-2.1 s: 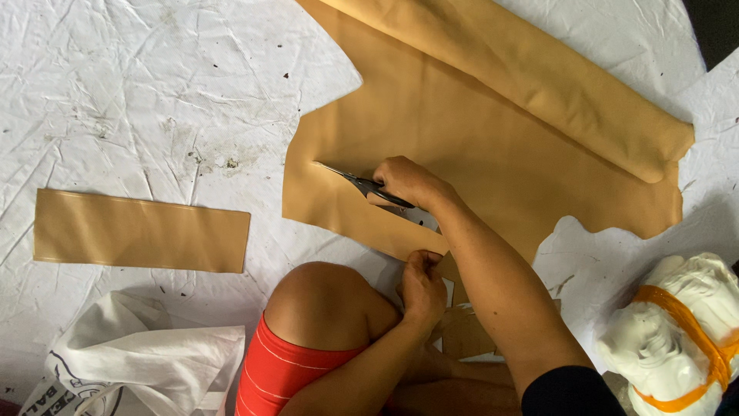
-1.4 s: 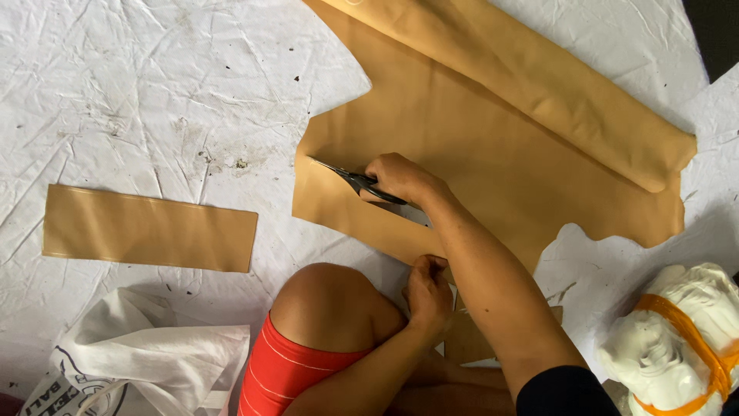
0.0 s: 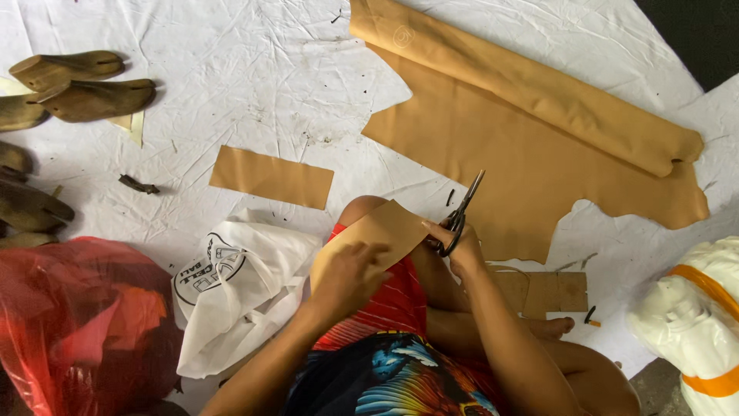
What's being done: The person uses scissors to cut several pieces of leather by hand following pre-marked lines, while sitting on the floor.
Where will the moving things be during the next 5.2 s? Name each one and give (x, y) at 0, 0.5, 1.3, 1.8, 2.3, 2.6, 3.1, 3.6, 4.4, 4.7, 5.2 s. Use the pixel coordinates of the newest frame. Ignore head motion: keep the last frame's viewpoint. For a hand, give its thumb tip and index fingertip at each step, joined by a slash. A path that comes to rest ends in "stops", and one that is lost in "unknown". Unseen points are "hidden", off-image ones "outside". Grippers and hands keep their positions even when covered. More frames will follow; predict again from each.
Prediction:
black-handled scissors: (457, 217) (527, 236) (492, 265) (502, 264) (498, 265) (498, 262) (510, 260) (522, 257) (526, 269) (502, 277) (502, 276)
wide rectangular tan leather piece: (367, 242) (405, 230) (502, 192) (520, 195) (528, 194) (526, 193) (534, 203) (529, 213) (495, 202) (494, 185) (498, 187)
left hand: (385, 277)/(388, 246) (459, 265)/(445, 214) (502, 217)/(498, 183) (519, 225)/(516, 190) (525, 225)/(522, 190) (524, 226)/(523, 191) (524, 234)/(528, 202) (520, 247)/(524, 215) (496, 217)/(491, 198) (496, 214)/(498, 158) (496, 213)/(501, 157)
right hand: (422, 223)/(436, 226) (468, 229)/(486, 238) (472, 267)/(474, 258) (481, 267)/(483, 261) (484, 264)/(486, 271) (483, 264)/(486, 277) (493, 259)/(495, 274) (503, 255)/(505, 266) (505, 271)/(504, 279) (481, 289)/(483, 278) (482, 275)/(483, 272)

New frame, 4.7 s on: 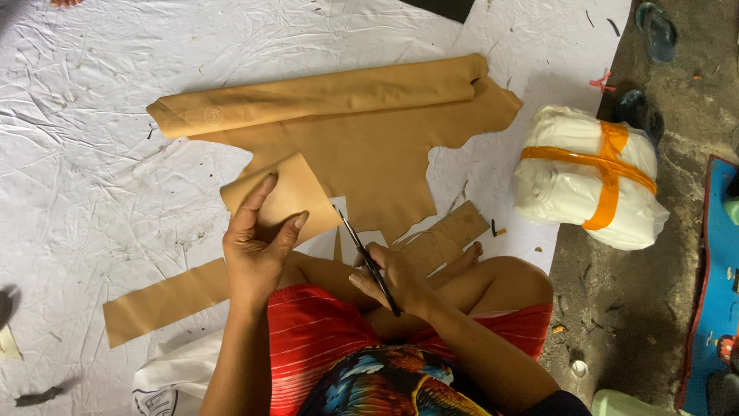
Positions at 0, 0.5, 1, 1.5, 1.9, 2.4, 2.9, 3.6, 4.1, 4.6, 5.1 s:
black-handled scissors: (365, 257) (364, 256) (363, 253) (366, 248) (369, 219) (359, 254) (358, 255) (359, 253) (359, 249) (361, 251) (385, 212)
wide rectangular tan leather piece: (286, 200) (292, 199) (291, 200) (288, 201) (306, 216) (281, 213) (285, 216) (287, 216) (296, 219) (298, 221) (324, 226)
left hand: (307, 219)/(273, 180) (308, 218)/(275, 178) (305, 218)/(272, 179) (303, 220)/(269, 181) (311, 238)/(272, 195) (297, 227)/(246, 179) (304, 230)/(255, 181) (306, 231)/(257, 184) (310, 234)/(266, 187) (315, 235)/(272, 188) (338, 249)/(301, 199)
right hand: (351, 277)/(357, 267) (345, 267)/(353, 262) (348, 263)/(361, 268) (350, 260)/(364, 266) (345, 241)/(355, 242) (342, 275)/(346, 266) (341, 263)/(354, 267) (345, 262)/(359, 269) (340, 259)/(352, 259) (350, 261)/(363, 265) (359, 241)/(360, 229)

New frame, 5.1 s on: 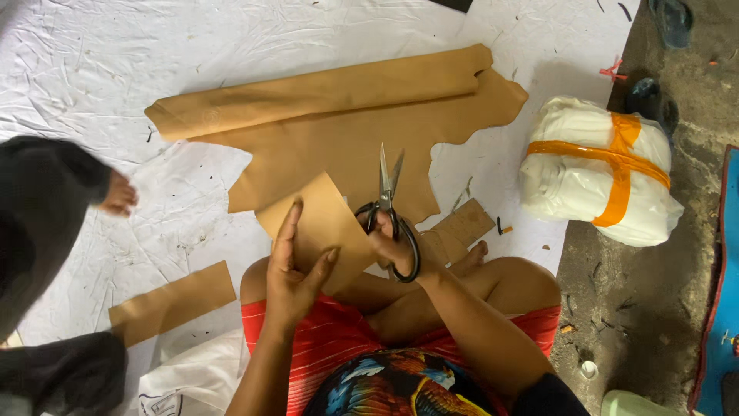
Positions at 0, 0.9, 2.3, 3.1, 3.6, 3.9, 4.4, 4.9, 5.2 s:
black-handled scissors: (386, 213) (384, 224) (374, 249) (376, 253) (377, 247) (379, 244) (382, 241) (394, 231) (381, 241)
wide rectangular tan leather piece: (323, 229) (316, 210) (328, 233) (328, 236) (339, 240) (341, 239) (348, 239) (336, 266) (302, 303)
left hand: (337, 254)/(297, 203) (309, 196)/(268, 158) (326, 235)/(295, 194) (325, 235)/(292, 197) (336, 241)/(307, 201) (338, 242)/(309, 201) (346, 248)/(320, 204) (317, 282)/(275, 245) (243, 322)/(211, 314)
right hand: (359, 243)/(361, 230) (368, 249)/(386, 252) (361, 262)/(361, 251) (353, 258)/(364, 258) (358, 252)/(368, 249) (363, 249)/(369, 253) (370, 244)/(377, 250) (379, 236)/(390, 250) (363, 249)/(383, 258)

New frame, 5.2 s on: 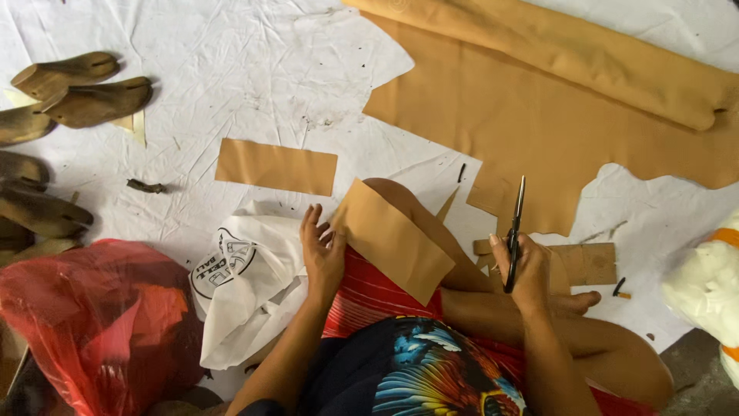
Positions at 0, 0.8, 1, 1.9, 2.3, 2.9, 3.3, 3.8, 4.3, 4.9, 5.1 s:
black-handled scissors: (514, 238) (485, 240) (484, 241) (615, 223) (594, 219) (591, 207) (586, 201) (591, 209) (498, 204) (491, 191) (488, 191)
wide rectangular tan leather piece: (390, 240) (405, 265) stops
narrow rectangular tan leather piece: (277, 168) (278, 164) (270, 161) (436, 249) (396, 239) (342, 206) stops
left hand: (343, 230)/(318, 206) (316, 180)/(288, 179) (296, 180)/(276, 165) (442, 202)/(444, 179) (389, 221)/(360, 193) (478, 181)/(480, 147) (519, 280)/(515, 255) (470, 148)/(451, 140) (483, 151)/(478, 152) (487, 152)/(481, 151) (490, 155)/(486, 154)
right hand: (491, 234)/(503, 254) (465, 244)/(481, 262) (465, 244)/(481, 259) (592, 227)/(601, 242) (586, 229)/(593, 233) (580, 221)/(588, 223) (579, 218)/(583, 221) (585, 226)/(591, 230) (499, 189)/(476, 219) (490, 176)/(472, 200) (482, 178)/(470, 204)

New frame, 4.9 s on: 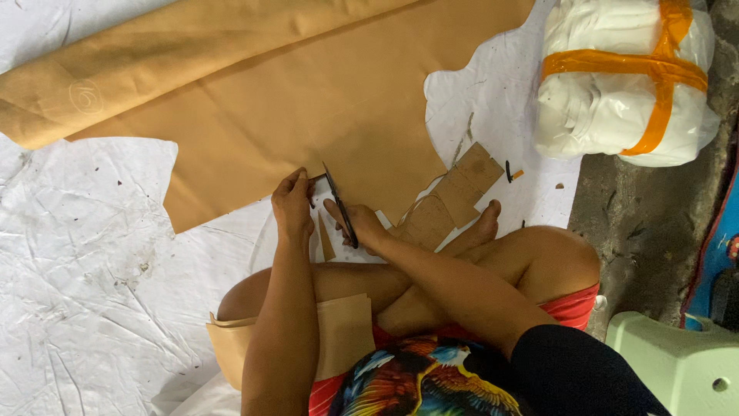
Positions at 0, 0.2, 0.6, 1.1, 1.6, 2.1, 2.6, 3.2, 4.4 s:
black-handled scissors: (339, 206) (338, 207) (336, 194) (330, 184) (326, 174) (325, 173) (432, 124) (350, 196) (428, 166)
large partly rolled tan leather hide: (291, 90) (291, 90) (291, 90) (291, 90) (291, 90) (291, 90) (299, 87) (266, 132) (275, 126)
left hand: (306, 172)/(303, 169) (311, 172)/(310, 167) (311, 174)/(311, 170) (308, 173)/(309, 170) (309, 173)/(310, 171) (309, 175)/(310, 174) (295, 184)/(259, 175) (262, 210)/(215, 208) (356, 188)/(354, 187)
right hand: (326, 198)/(334, 225) (322, 205)/(335, 230) (326, 198)/(331, 218) (318, 195)/(327, 211) (315, 187)/(325, 205) (318, 182)/(327, 195) (432, 150)/(443, 139) (345, 222)/(356, 213) (416, 181)/(445, 184)

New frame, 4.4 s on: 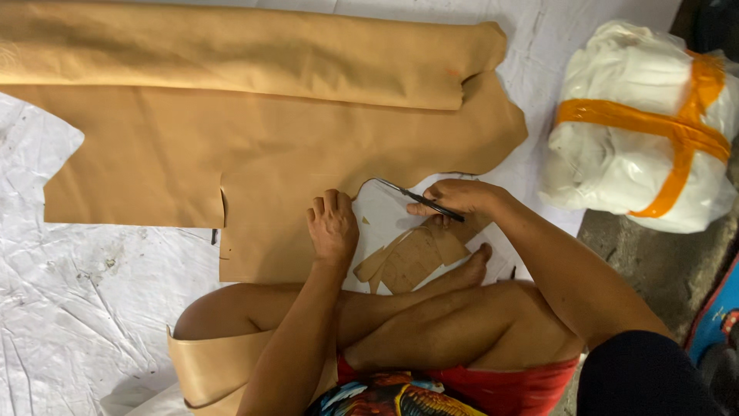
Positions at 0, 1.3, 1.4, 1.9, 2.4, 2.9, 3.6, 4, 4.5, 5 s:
black-handled scissors: (420, 200) (387, 187) (385, 184) (381, 181) (386, 179) (385, 177) (372, 176) (371, 176) (357, 178) (346, 178)
right hand: (405, 215)/(437, 220) (382, 201)/(408, 201) (383, 202)/(410, 201) (381, 198)/(405, 192) (394, 192)/(411, 185) (395, 191)/(409, 183) (377, 193)/(396, 182) (380, 191)/(396, 181) (358, 196)/(381, 183) (349, 194)/(370, 185)

